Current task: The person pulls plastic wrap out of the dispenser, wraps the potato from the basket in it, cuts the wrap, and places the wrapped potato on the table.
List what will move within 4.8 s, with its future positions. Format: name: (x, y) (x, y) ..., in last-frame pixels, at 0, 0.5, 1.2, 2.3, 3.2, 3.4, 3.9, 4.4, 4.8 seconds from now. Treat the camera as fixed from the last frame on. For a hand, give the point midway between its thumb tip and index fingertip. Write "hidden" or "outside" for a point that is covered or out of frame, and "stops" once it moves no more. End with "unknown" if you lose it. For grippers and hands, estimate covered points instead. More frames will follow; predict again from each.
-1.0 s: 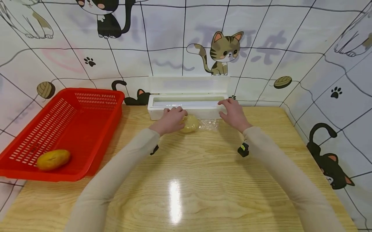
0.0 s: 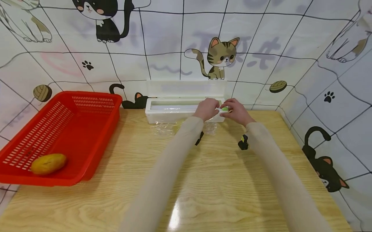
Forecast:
clear plastic wrap sheet: (177, 128) (177, 128) (177, 128) (177, 128) (177, 128) (177, 128) (177, 128) (184, 123) (185, 123)
green slide cutter: (225, 109) (227, 109) hidden (167, 108) (150, 108) (150, 107) hidden hidden hidden
left hand: (221, 110) (226, 109) (225, 112) (169, 109) (151, 108) (150, 108) (161, 110) (164, 113) (164, 113)
right hand: (223, 112) (225, 111) (223, 111) (223, 112) (223, 112) (223, 112) (222, 112) (223, 115) (221, 120)

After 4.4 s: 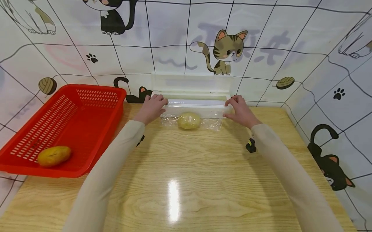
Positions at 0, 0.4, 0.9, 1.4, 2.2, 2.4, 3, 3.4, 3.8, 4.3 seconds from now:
pale yellow potato: (189, 121) (189, 121) (189, 121) (189, 121) (189, 121) (189, 121) (186, 125) stops
clear plastic wrap sheet: (190, 119) (191, 119) (192, 121) (193, 121) (192, 124) (191, 124) (190, 126) stops
left hand: (169, 108) (168, 108) (168, 115) (172, 123) (175, 122) (173, 123) (167, 121) (170, 130) (171, 129) (186, 126)
right hand: (228, 112) (226, 116) (225, 118) (224, 120) (223, 124) (221, 124) (220, 128) (214, 132) (214, 131) (194, 125)

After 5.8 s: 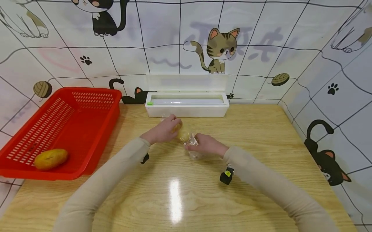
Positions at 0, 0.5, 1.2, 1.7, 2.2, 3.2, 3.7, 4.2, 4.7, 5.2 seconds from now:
right hand: (192, 144) (189, 151) (188, 149) (190, 146) (193, 147) (193, 146) (193, 145) (196, 142) (191, 143) (191, 145)

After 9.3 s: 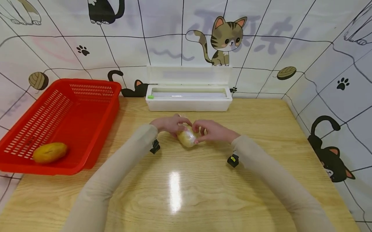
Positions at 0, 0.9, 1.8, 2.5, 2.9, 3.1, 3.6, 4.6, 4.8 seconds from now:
clear plastic wrap sheet: (187, 135) (186, 136) (185, 136) (184, 133) (179, 135) (181, 134) (181, 134) (184, 134) (184, 133)
left hand: (191, 128) (189, 129) (186, 130) (182, 128) (173, 134) (168, 135) (170, 131) (177, 138) (178, 138)
right hand: (197, 138) (194, 136) (189, 136) (190, 132) (188, 132) (192, 131) stops

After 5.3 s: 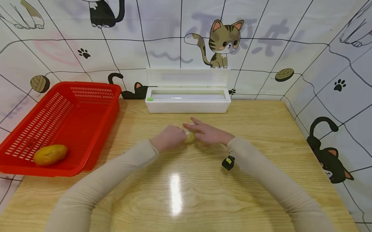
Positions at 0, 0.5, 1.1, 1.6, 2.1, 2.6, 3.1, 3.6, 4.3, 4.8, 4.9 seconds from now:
left hand: (184, 141) (193, 148) (193, 144) (195, 136) (194, 133) (191, 138) (191, 139) (192, 138) (190, 129) stops

